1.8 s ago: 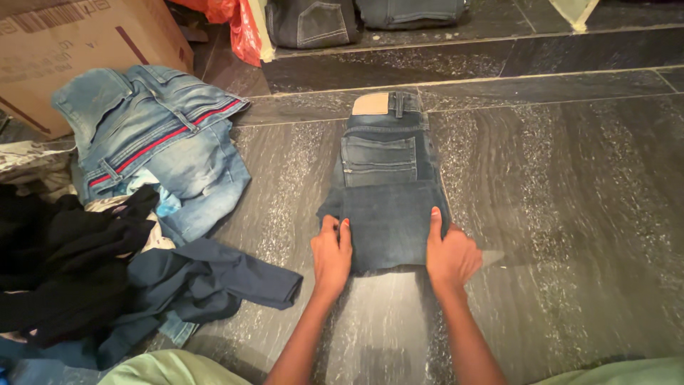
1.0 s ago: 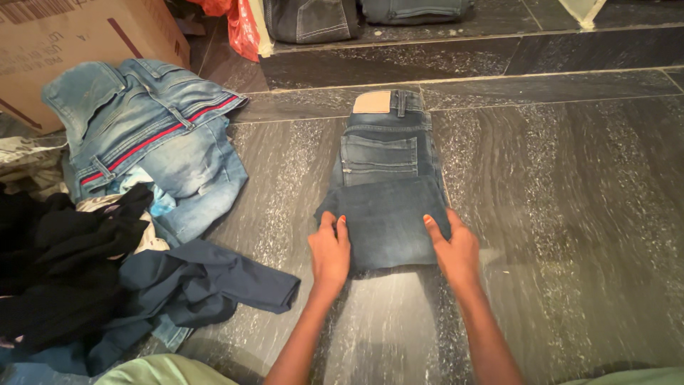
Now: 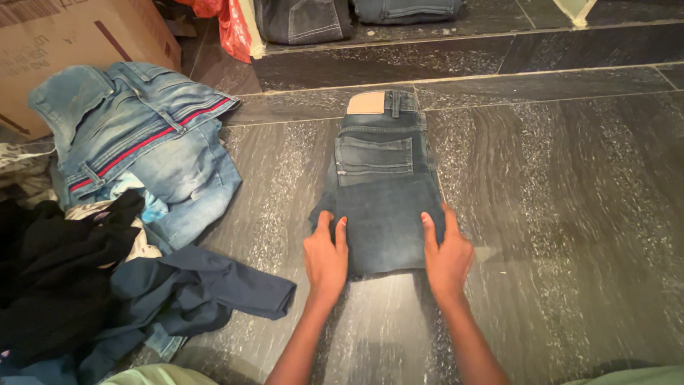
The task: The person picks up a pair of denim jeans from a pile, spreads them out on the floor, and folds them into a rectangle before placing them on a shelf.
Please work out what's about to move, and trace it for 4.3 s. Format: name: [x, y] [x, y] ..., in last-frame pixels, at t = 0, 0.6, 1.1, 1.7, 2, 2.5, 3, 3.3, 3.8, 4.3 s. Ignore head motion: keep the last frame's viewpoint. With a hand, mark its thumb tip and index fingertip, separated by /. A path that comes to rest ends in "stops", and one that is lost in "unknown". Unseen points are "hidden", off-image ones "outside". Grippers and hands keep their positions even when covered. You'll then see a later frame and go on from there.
dark blue faded jeans: [383, 187] [383, 186] [383, 186] [383, 186] [384, 186] [385, 187] [386, 189] [385, 188] [386, 187] [398, 191]
left hand: [343, 219]/[333, 218] [342, 217]/[330, 218] [345, 222]/[337, 201] [377, 230]/[374, 200] [377, 229]/[372, 199] [356, 220]/[363, 197] [315, 249]/[350, 205] [311, 239]/[349, 201] [319, 241]/[349, 199] [339, 223]/[333, 220]
right hand: [425, 215]/[445, 204] [428, 218]/[448, 211] [406, 223]/[409, 189] [384, 226]/[385, 197] [382, 224]/[387, 193] [392, 216]/[398, 188] [455, 234]/[420, 203] [456, 241]/[421, 203] [471, 260]/[425, 202] [447, 219]/[450, 200]

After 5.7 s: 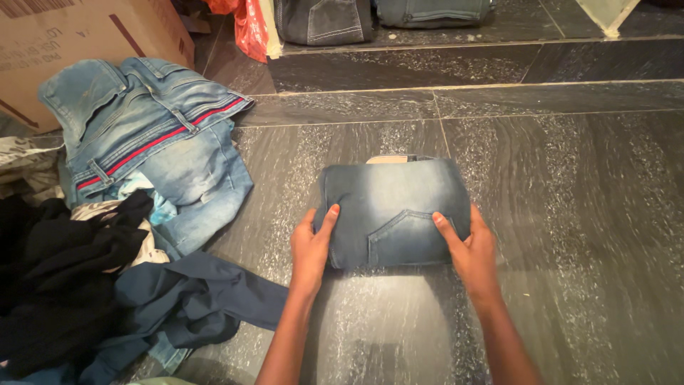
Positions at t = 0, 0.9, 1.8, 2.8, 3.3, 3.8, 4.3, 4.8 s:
dark blue faded jeans: [394, 213] [398, 208] [390, 206] [375, 199] [366, 206] [367, 206] [367, 208] [374, 211]
left hand: [338, 209]/[324, 213] [346, 208]/[344, 208] [342, 209]/[329, 203] [337, 210]/[350, 224] [344, 212]/[340, 201] [345, 226]/[328, 192] [333, 222]/[328, 198] [337, 220]/[349, 225]
right hand: [437, 216]/[447, 203] [443, 206]/[480, 199] [410, 197]/[390, 170] [363, 174]/[405, 151] [374, 181]/[416, 186] [396, 191]/[414, 203] [400, 199]/[410, 205] [401, 212]/[429, 207]

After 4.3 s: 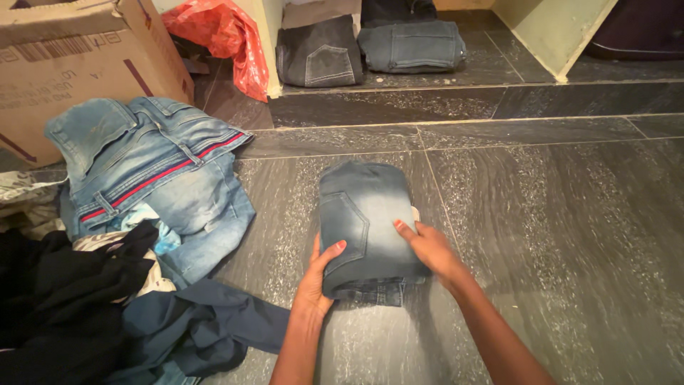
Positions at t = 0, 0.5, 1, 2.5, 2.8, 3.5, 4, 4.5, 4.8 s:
dark blue faded jeans: [370, 232] [374, 235] [366, 235] [490, 44] [503, 35] [504, 52] [473, 14] [475, 6] [475, 6]
left hand: [343, 245]/[334, 224] [345, 244]/[354, 248] [345, 246]/[355, 253] outside/[508, 13] [528, 9]/outside [503, 34]/outside [500, 39]/[479, 1] stops
right hand: [399, 224]/[407, 229] [398, 237]/[423, 231] [392, 243]/[410, 229] [567, 6]/[563, 12] [557, 4]/outside [536, 23]/[553, 20] outside [479, 33]/outside [484, 34]/[488, 7]

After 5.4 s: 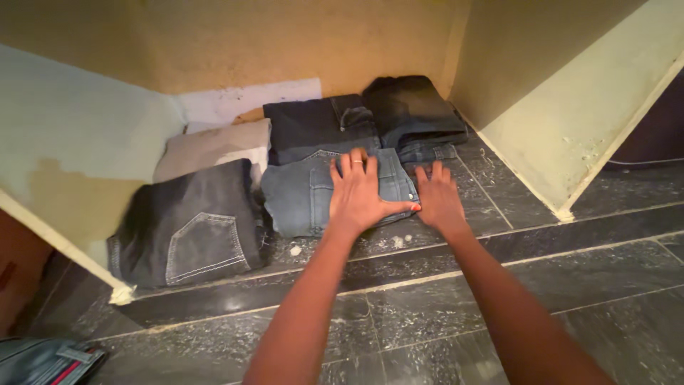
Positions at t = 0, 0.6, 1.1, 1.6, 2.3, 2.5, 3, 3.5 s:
left hand: [416, 210]/[369, 157] [370, 247]/[359, 180] [328, 279]/[319, 207] outside/[168, 278] outside outside outside unknown
right hand: [413, 201]/[420, 169] [414, 223]/[419, 201] [366, 252]/[383, 192] outside/[140, 262] unknown

